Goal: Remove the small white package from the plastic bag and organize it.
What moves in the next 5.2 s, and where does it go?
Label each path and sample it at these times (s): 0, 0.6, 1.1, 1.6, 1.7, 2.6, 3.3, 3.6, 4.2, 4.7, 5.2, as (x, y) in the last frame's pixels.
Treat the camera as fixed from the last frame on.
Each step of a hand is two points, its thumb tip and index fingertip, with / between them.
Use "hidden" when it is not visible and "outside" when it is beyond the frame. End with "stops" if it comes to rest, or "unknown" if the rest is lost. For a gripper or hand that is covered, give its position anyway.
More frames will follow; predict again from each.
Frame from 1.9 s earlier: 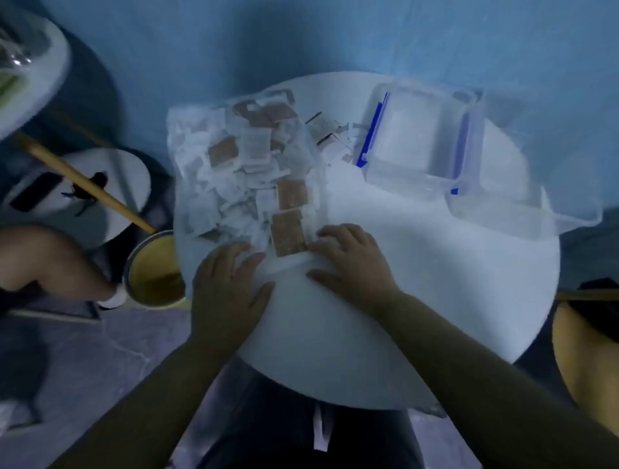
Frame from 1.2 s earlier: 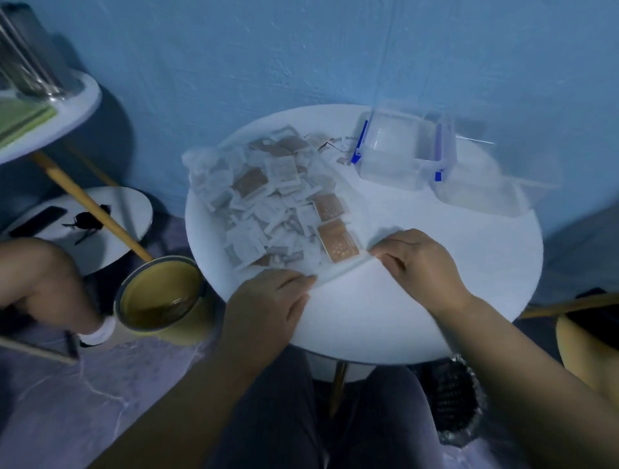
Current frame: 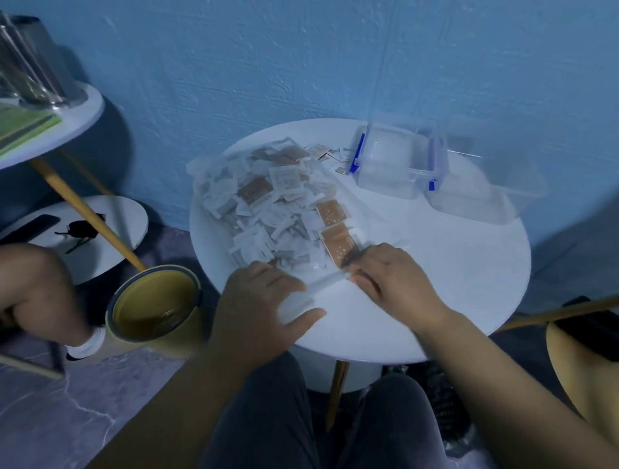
clear plastic bag of sachets: (280, 219) (289, 210) (288, 209) (286, 197) (285, 198) (280, 208) stops
stack of brown sachets: (339, 243) (344, 242) (345, 240) (345, 240) (345, 240) (341, 227) (307, 209) (310, 209) (419, 265) (409, 274) (410, 278)
left hand: (319, 306)/(299, 293) (331, 283)/(326, 295) (327, 270)/(330, 270) (283, 203)/(281, 193) (297, 218)/(299, 201) (344, 240)/(337, 217) (302, 209)/(290, 197) (305, 212)/(294, 197) (398, 269)/(409, 255) (413, 291)/(411, 260) (403, 284)/(402, 254)
right hand: (349, 274)/(348, 269) (408, 240)/(407, 243) (365, 258)/(361, 258) (358, 218)/(351, 212) (357, 229)/(351, 227) (341, 241)/(338, 222) (328, 246)/(326, 214) (362, 228)/(352, 223) (444, 273)/(435, 258) (431, 257)/(426, 246) (409, 287)/(408, 256)

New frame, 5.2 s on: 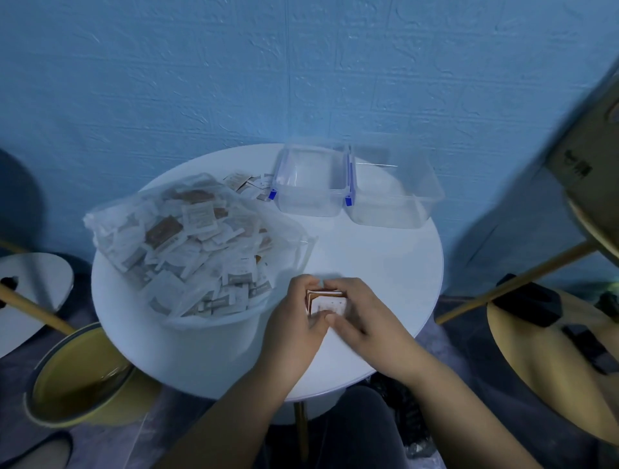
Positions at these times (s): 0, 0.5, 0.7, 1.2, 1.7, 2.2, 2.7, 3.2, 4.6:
large clear plastic box: (394, 186) (394, 186) (394, 186) (394, 186) (408, 229) (407, 216) (408, 209) (404, 207) (401, 206)
stack of brown sachets: (327, 303) (331, 302) (342, 298) (386, 205) (415, 269) (391, 254) (376, 284) (380, 282) (380, 248)
left hand: (326, 308)/(320, 278) (326, 301)/(322, 284) (336, 295)/(332, 277) (357, 231)/(356, 224) (365, 226)/(361, 232) (360, 255)/(358, 254) (362, 259)/(356, 258) (356, 247)/(354, 247) (233, 293)/(237, 287)
right hand: (327, 313)/(320, 282) (334, 305)/(325, 288) (341, 303)/(337, 287) (391, 207)/(388, 193) (419, 274)/(413, 261) (399, 260)/(392, 246) (386, 290)/(377, 278) (382, 311)/(373, 271) (286, 278)/(282, 278)

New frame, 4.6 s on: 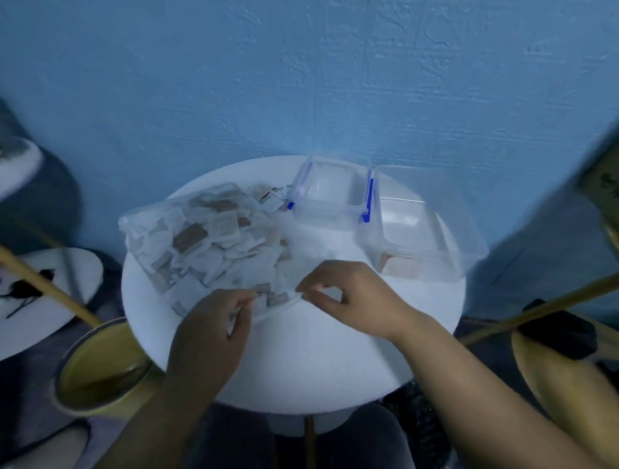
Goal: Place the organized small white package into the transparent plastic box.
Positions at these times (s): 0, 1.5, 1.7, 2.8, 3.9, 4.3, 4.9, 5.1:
stack of white sachets: hidden (264, 287) (269, 289) (261, 291) (332, 304) (318, 314) (331, 317) (337, 316)
left hand: (251, 302)/(255, 297) (243, 301)/(239, 280) (253, 313)/(250, 300) (246, 294)/(240, 269) (330, 315)/(338, 289) (311, 320)/(310, 280) (330, 332)/(322, 298) (328, 324)/(323, 304)
right hand: (303, 292)/(298, 291) (275, 297)/(265, 267) (281, 298)/(266, 266) (261, 290)/(275, 289) (342, 309)/(331, 285) (316, 320)/(305, 292) (337, 329)/(325, 290) (338, 322)/(334, 288)

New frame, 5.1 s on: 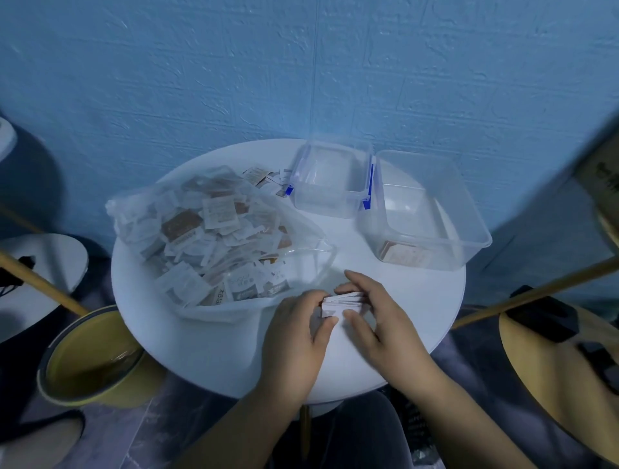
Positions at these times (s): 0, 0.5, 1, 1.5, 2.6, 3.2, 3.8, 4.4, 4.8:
stack of white sachets: (342, 305) (341, 310) (340, 309) (324, 177) (322, 210) (309, 222) (305, 231) (316, 214) (312, 218)
left hand: (332, 313)/(327, 292) (333, 317)/(324, 308) (335, 320)/(323, 321) (295, 180)/(296, 175) (291, 196)/(284, 177) (289, 206)/(282, 189) (290, 207)/(282, 192) (296, 199)/(301, 188) (295, 202)/(294, 185)
right hand: (344, 311)/(340, 277) (345, 320)/(340, 282) (336, 312)/(325, 293) (326, 181)/(326, 170) (323, 212)/(322, 199) (311, 222)/(306, 214) (302, 231)/(300, 213) (308, 216)/(304, 211) (309, 212)/(306, 194)

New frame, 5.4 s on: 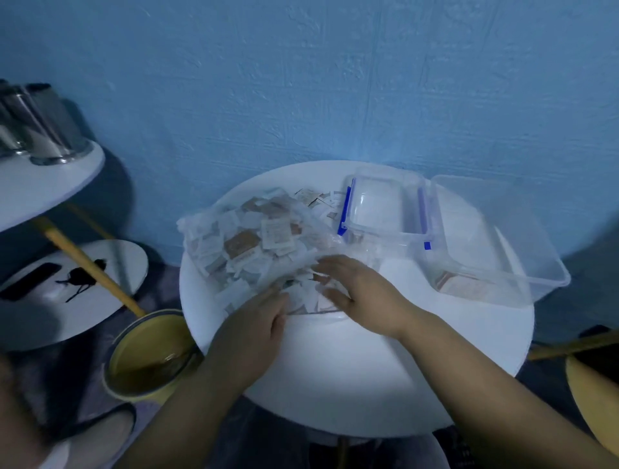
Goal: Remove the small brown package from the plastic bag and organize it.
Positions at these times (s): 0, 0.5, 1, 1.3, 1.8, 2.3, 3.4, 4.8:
stack of white sachets: (308, 294) (315, 297) (317, 295) (360, 295) (393, 327) (397, 330) (388, 334) (403, 327)
left hand: (282, 299)/(290, 276) (301, 302)/(294, 269) (301, 291)/(298, 283) (337, 292)/(333, 283) (373, 316)/(374, 305) (400, 340)/(397, 313) (376, 344)/(368, 314) (393, 332)/(388, 322)
right hand: (321, 286)/(310, 267) (326, 300)/(319, 276) (332, 290)/(327, 282) (387, 292)/(384, 283) (414, 332)/(410, 320) (411, 341)/(401, 317) (402, 341)/(390, 308) (402, 330)/(396, 322)

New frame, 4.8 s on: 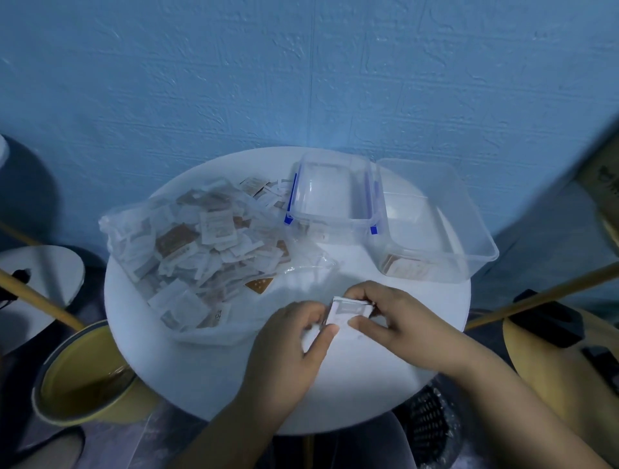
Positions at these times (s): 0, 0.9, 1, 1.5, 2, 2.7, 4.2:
stack of white sachets: (348, 314) (312, 205) (310, 209) (310, 217) (311, 221) (306, 229) (306, 229)
left hand: (337, 321)/(333, 311) (294, 207)/(299, 207) (294, 207)/(299, 208) (294, 209)/(292, 207) (293, 203)/(294, 204) (231, 300)/(245, 299) (231, 301)/(238, 292)
right hand: (346, 318)/(339, 310) (317, 209)/(313, 201) (313, 215)/(310, 207) (311, 218)/(304, 213) (312, 231)/(305, 213) (275, 298)/(267, 297) (262, 289)/(250, 258)

